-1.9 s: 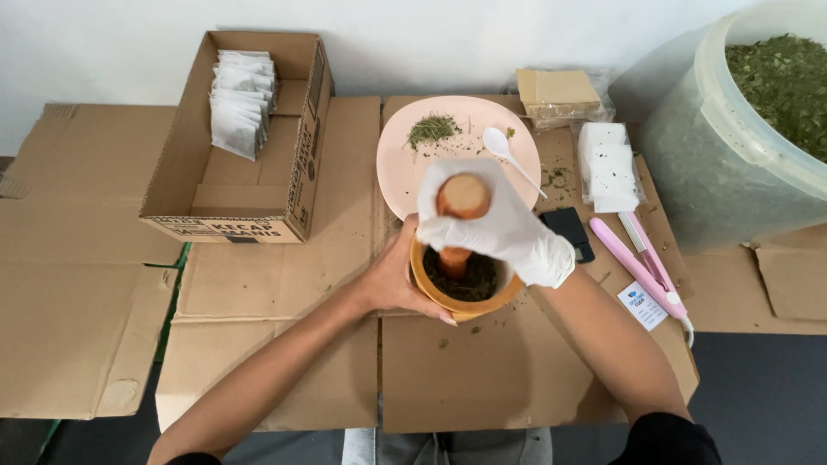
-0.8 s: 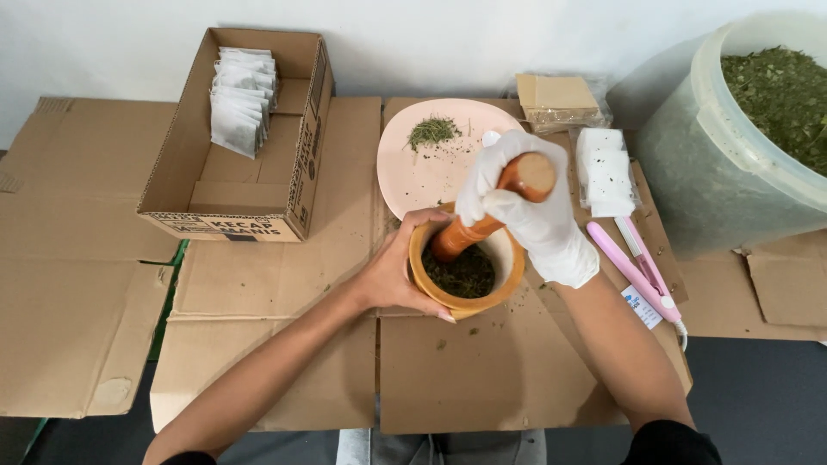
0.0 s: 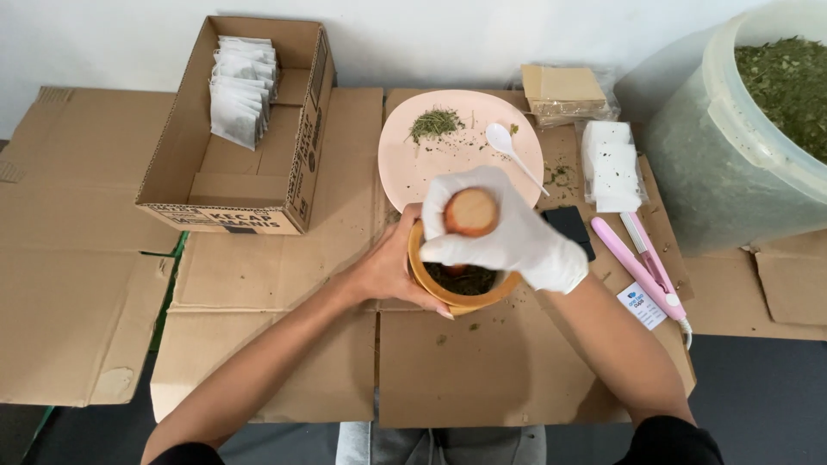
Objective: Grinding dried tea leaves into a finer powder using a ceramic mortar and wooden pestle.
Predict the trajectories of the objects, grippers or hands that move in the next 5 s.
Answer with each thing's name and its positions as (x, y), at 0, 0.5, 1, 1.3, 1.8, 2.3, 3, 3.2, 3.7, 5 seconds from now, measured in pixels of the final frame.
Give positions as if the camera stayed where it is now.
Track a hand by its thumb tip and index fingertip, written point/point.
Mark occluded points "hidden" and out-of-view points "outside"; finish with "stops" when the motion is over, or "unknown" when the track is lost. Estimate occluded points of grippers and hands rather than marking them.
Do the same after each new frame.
wooden pestle: (464, 234) (468, 238) (475, 251) (459, 221) (467, 235) (471, 230) (476, 223) (470, 224) (459, 237) (464, 226)
right hand: (413, 257)/(438, 246) (419, 269)/(437, 261) (440, 306)/(452, 280) (410, 230)/(429, 226) (434, 270)/(454, 251) (434, 257)/(448, 240) (428, 237)/(455, 236) (422, 238)/(453, 234) (407, 268)/(432, 257) (421, 226)/(435, 219)

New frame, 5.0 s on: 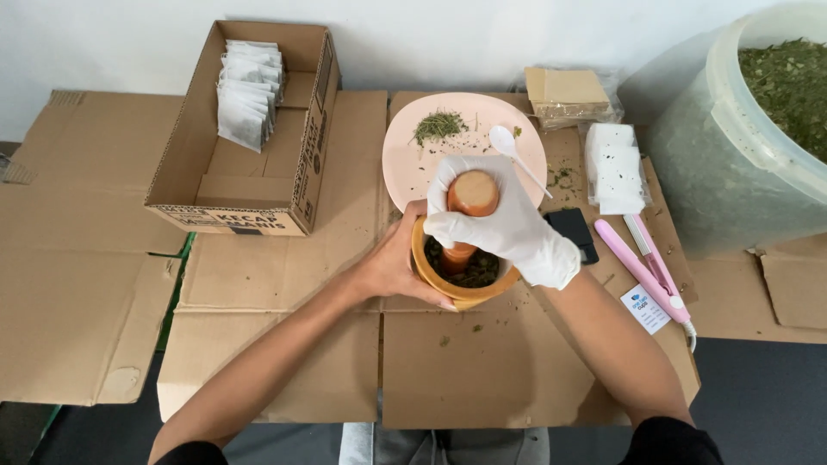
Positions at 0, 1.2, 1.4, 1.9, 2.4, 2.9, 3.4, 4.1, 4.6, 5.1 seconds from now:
wooden pestle: (465, 225) (471, 218) (482, 209) (486, 211) (473, 221) (468, 220) (464, 227) (466, 224) (462, 223) (471, 213)
right hand: (423, 225)/(437, 218) (432, 211)/(451, 211) (434, 209)/(454, 202) (450, 205)/(467, 206) (428, 236)/(453, 234) (442, 204)/(464, 203) (450, 219)/(465, 214) (420, 238)/(444, 235) (415, 229)/(438, 229) (427, 209)/(447, 209)

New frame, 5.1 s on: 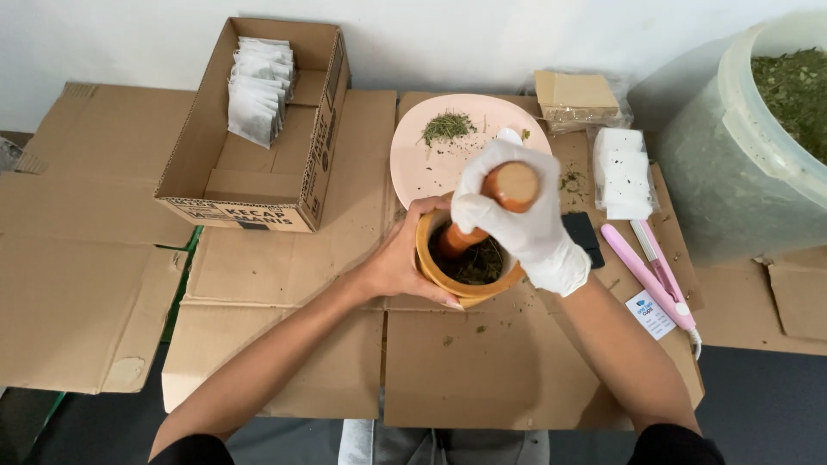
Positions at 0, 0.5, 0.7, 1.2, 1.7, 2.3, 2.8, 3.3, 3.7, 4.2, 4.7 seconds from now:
wooden pestle: (483, 213) (481, 214) (486, 209) (486, 209) (476, 220) (489, 217) (478, 217) (496, 243) (491, 229) (480, 234) (491, 216)
right hand: (439, 208)/(459, 208) (452, 180)/(467, 194) (436, 179)/(458, 196) (441, 190)/(460, 200) (433, 217)/(457, 219) (446, 223)/(469, 216) (438, 198)/(452, 208) (449, 261)/(473, 252) (440, 240)/(462, 229) (434, 240)/(459, 237) (445, 204)/(464, 209)

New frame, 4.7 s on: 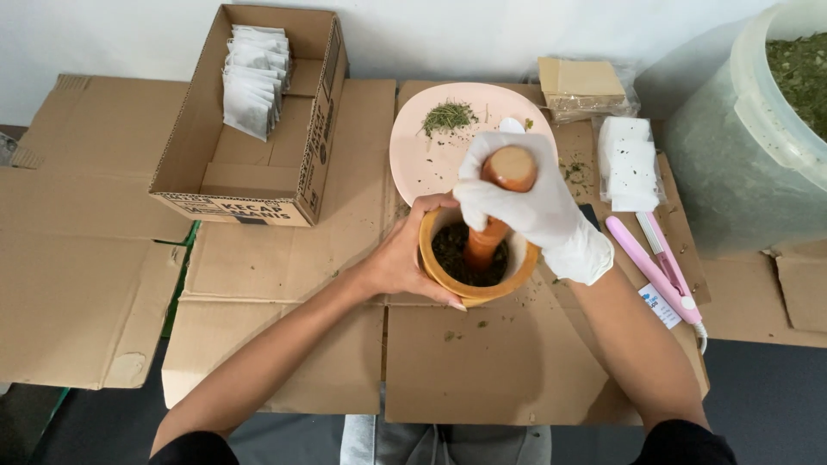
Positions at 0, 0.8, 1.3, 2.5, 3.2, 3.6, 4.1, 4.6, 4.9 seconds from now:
wooden pestle: (494, 212) (485, 212) (481, 214) (481, 221) (479, 211) (473, 216) (473, 214) (483, 205) (469, 221)
right hand: (445, 199)/(465, 204) (435, 200)/(458, 207) (431, 202)/(447, 206) (433, 208)/(450, 212) (434, 202)/(447, 187) (425, 210)/(439, 212) (419, 197)/(438, 206) (433, 180)/(448, 191) (417, 212)/(436, 216)

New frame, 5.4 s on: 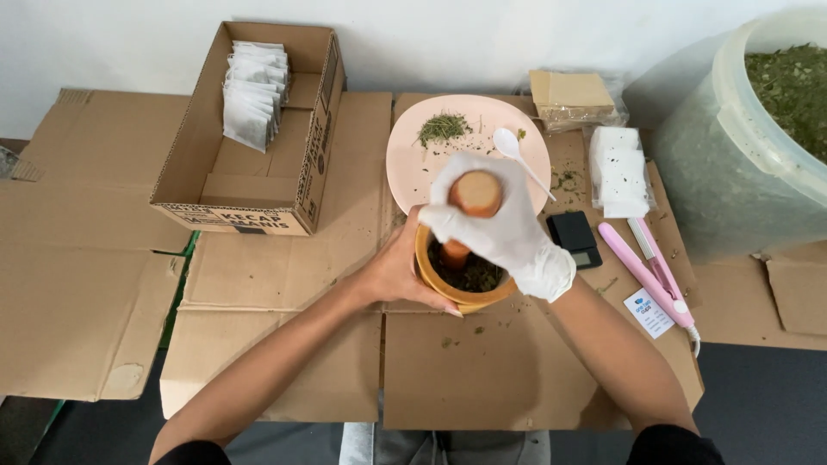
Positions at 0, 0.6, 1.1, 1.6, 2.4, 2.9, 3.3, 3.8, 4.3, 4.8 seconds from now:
wooden pestle: (465, 223) (467, 227) (478, 212) (472, 224) (487, 207) (479, 218) (503, 243) (484, 209) (486, 233) (473, 235)
right hand: (417, 214)/(431, 215) (407, 221)/(430, 222) (430, 195)/(453, 199) (417, 218)/(433, 220) (446, 178)/(461, 186) (431, 200)/(446, 206) (451, 277)/(484, 262) (434, 195)/(461, 207) (430, 225)/(456, 223) (425, 243)/(444, 238)

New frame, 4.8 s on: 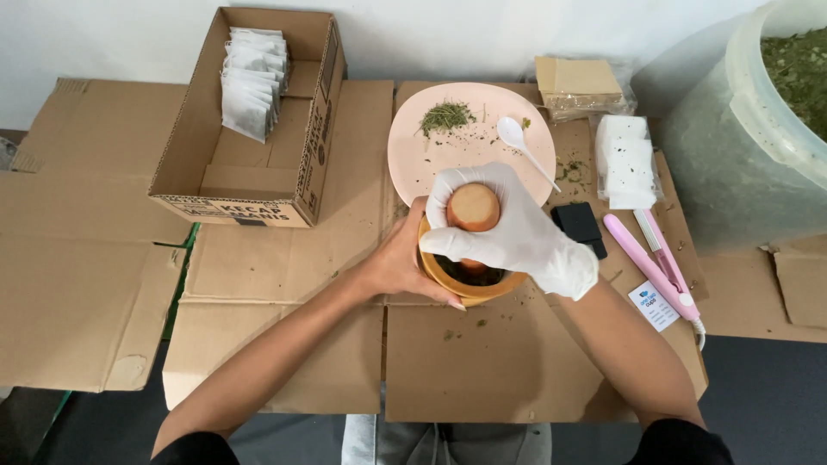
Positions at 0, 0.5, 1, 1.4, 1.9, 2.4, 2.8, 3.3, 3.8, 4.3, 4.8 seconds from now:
wooden pestle: (473, 231) (472, 216) (473, 210) (477, 205) (477, 204) (474, 249) (480, 236) (464, 203) (498, 190) (500, 205) (496, 204)
left hand: (454, 303)/(446, 204) (455, 305)/(447, 206) (455, 305)/(442, 207) (455, 305)/(447, 202) (455, 303)/(448, 202) (458, 307)/(452, 196) stops
right hand: (424, 239)/(443, 235) (425, 211)/(441, 214) (425, 202)/(445, 215) (429, 190)/(445, 183) (437, 192)/(451, 189) (446, 312)/(442, 274) (433, 265)/(455, 252) (419, 196)/(449, 222) (456, 190)/(465, 157) (466, 194)/(485, 193) (468, 181)/(483, 193)

